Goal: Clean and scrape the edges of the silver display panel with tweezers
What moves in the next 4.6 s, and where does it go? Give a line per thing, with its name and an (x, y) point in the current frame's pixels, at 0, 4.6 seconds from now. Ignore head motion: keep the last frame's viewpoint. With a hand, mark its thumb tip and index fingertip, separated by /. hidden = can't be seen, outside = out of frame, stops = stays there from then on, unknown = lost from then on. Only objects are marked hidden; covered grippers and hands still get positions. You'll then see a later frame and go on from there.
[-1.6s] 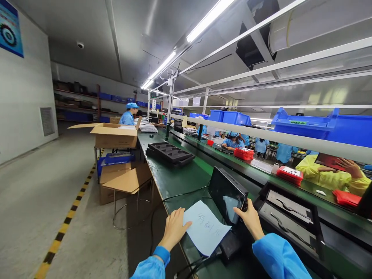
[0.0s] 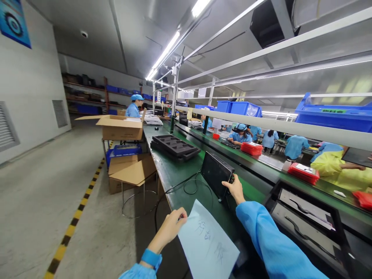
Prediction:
left hand: (184, 218)/(184, 221) (218, 250)/(216, 239)
right hand: (223, 181)/(227, 176) outside

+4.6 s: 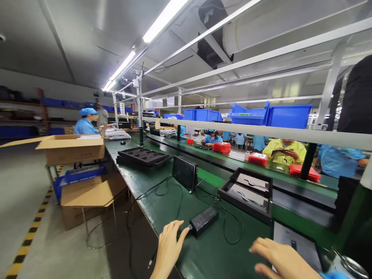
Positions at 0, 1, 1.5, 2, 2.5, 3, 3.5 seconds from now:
right hand: (260, 265)/(250, 255) (210, 189)/(211, 189) (205, 214)/(185, 237) (240, 172)/(238, 176) (221, 167)/(219, 177) (230, 195)/(231, 208) (228, 210)/(228, 213)

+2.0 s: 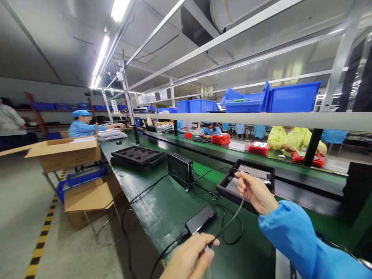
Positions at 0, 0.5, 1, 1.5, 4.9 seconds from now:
black power adapter with cord: (201, 220) (201, 220) (201, 220) (201, 220) (148, 237)
right hand: (237, 170)/(235, 175) (217, 164)/(214, 175) (227, 195)/(229, 207) (226, 209)/(227, 211) (187, 208)/(186, 200)

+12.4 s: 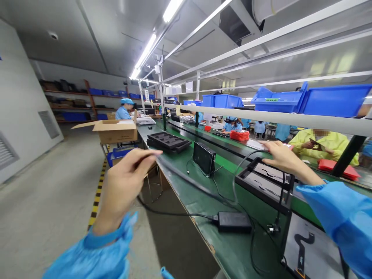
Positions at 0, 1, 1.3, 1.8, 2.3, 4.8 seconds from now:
black power adapter with cord: (234, 222) (235, 209) (236, 195) (208, 168) (219, 166) hidden
left hand: (157, 155)/(160, 154) (162, 178)/(163, 174) (241, 211)/(230, 203) (201, 180)/(199, 186) (174, 176)/(170, 182) (207, 170)/(201, 163)
right hand: (262, 159)/(255, 145) (222, 116)/(219, 129) (242, 74)/(234, 94) (297, 52)/(278, 65) (280, 72)/(271, 78) unknown

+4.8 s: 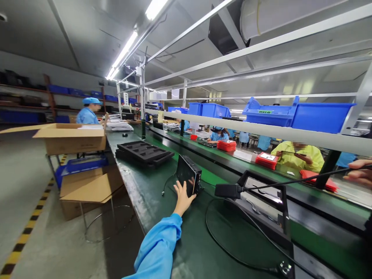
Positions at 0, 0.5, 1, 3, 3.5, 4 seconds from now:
black power adapter with cord: hidden hidden (239, 197) (178, 178) (176, 188) (179, 186)
left hand: (192, 191)/(184, 181) (178, 174)/(176, 175) (217, 181)/(218, 176) unknown

